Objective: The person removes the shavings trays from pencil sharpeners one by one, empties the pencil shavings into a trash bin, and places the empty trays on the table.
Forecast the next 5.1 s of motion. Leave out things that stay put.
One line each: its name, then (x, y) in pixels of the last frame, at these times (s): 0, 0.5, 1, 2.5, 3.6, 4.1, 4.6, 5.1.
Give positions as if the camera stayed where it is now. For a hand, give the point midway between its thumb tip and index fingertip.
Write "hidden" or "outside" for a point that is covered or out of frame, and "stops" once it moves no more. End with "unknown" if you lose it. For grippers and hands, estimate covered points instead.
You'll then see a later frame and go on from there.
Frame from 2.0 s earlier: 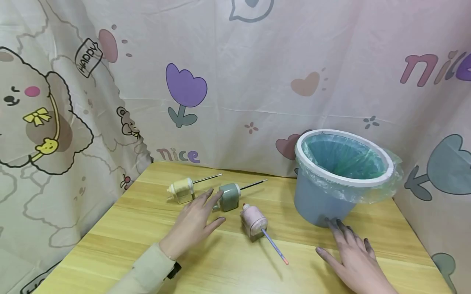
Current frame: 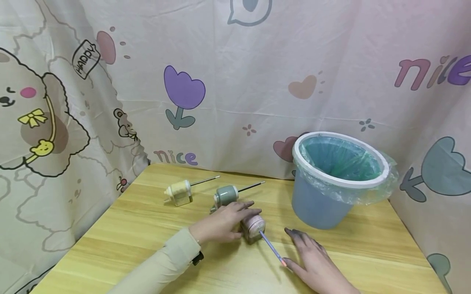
right hand: (280, 247) (279, 250) (279, 252) (281, 253) (281, 245) (272, 240) (266, 237) (266, 236)

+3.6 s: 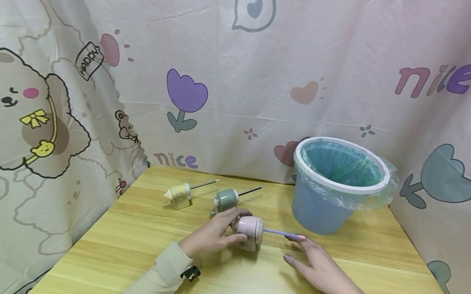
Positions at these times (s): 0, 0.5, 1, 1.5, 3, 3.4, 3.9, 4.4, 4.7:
pink pencil sharpener with blue pencil: (249, 229) (253, 225) (255, 226) (257, 228) (258, 234) stops
clear plastic shavings tray: (250, 244) (255, 241) (258, 243) (258, 245) (261, 253) stops
left hand: (245, 228) (248, 224) (251, 225) (253, 228) (255, 237) stops
right hand: (282, 249) (273, 244) (267, 242) (267, 240) (265, 244) stops

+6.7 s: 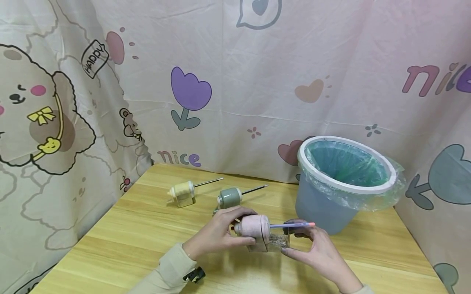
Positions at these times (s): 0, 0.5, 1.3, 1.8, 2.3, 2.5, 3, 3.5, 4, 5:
pink pencil sharpener with blue pencil: (254, 229) (252, 226) (249, 224) (249, 224) (249, 227) (249, 230) (250, 234) (252, 237) stops
clear plastic shavings tray: (277, 240) (278, 239) (280, 240) (283, 241) (285, 240) (286, 239) (288, 237) stops
left hand: (251, 230) (250, 227) (247, 226) (246, 226) (247, 230) (248, 232) (249, 235) (250, 238) stops
right hand: (278, 240) (282, 241) (283, 242) (285, 242) (290, 240) (290, 239) (292, 238) stops

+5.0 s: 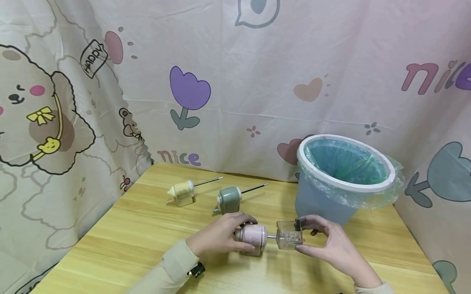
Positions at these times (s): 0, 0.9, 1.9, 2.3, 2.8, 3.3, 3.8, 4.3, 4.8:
clear plastic shavings tray: (288, 235) (308, 229) (334, 216) (340, 211) (351, 203) (361, 191) (369, 173) (370, 161) (367, 156)
left hand: (251, 239) (266, 197) (297, 172) (302, 164) (306, 167) stops
right hand: (293, 235) (315, 230) (342, 217) (351, 214) (362, 206) (373, 194) (379, 175) (380, 161) (375, 156)

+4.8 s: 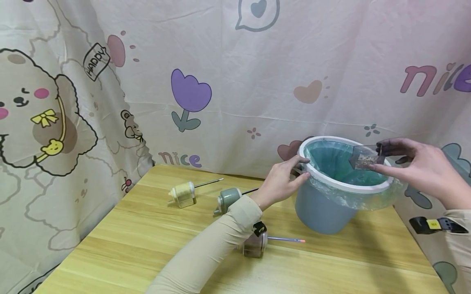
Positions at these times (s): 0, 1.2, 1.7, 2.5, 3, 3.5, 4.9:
right hand: (374, 157) (365, 153) (365, 154) (364, 156) (362, 157) (362, 160) (367, 158)

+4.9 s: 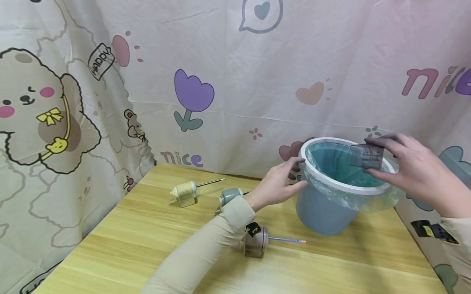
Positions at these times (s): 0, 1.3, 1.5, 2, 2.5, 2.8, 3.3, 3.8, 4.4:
clear plastic shavings tray: (366, 156) (345, 183) (343, 186) (339, 194) (329, 210) (322, 226) (304, 261) (296, 272) (291, 273)
left hand: (303, 172) (277, 194) (275, 197) (271, 203) (264, 208) (260, 208) (254, 206) (246, 202) (233, 196)
right hand: (368, 159) (353, 189) (352, 191) (346, 202) (338, 217) (328, 232) (307, 265) (298, 275) (292, 280)

